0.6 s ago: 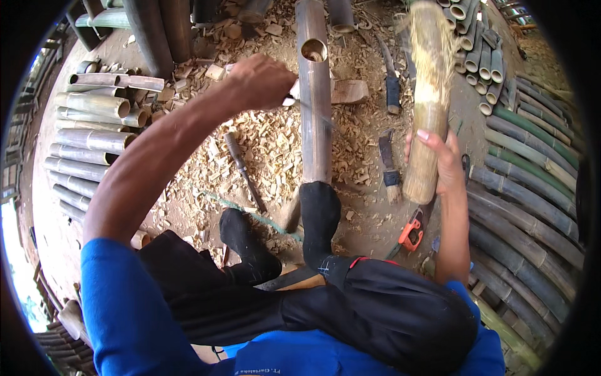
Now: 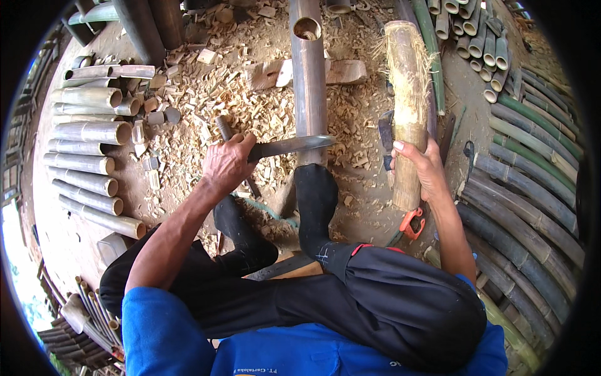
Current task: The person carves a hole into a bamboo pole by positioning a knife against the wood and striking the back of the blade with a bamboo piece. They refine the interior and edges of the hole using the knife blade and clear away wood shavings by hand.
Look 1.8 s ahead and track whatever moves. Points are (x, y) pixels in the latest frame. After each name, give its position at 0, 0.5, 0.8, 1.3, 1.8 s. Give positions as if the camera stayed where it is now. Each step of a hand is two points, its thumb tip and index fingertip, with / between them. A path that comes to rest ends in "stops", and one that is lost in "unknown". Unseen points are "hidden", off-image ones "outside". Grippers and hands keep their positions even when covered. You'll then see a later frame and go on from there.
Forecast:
frayed bamboo mallet: (410, 111) (400, 110) (387, 107) (332, 223) (317, 181)
left hand: (253, 161)/(248, 147) (255, 156)/(249, 146) (252, 154)/(248, 145) (241, 145)/(242, 144) (239, 142)/(241, 140)
right hand: (398, 144)/(401, 133) (390, 149)/(395, 129) (382, 154)/(393, 120) (367, 172)/(358, 166) (366, 158)/(360, 150)

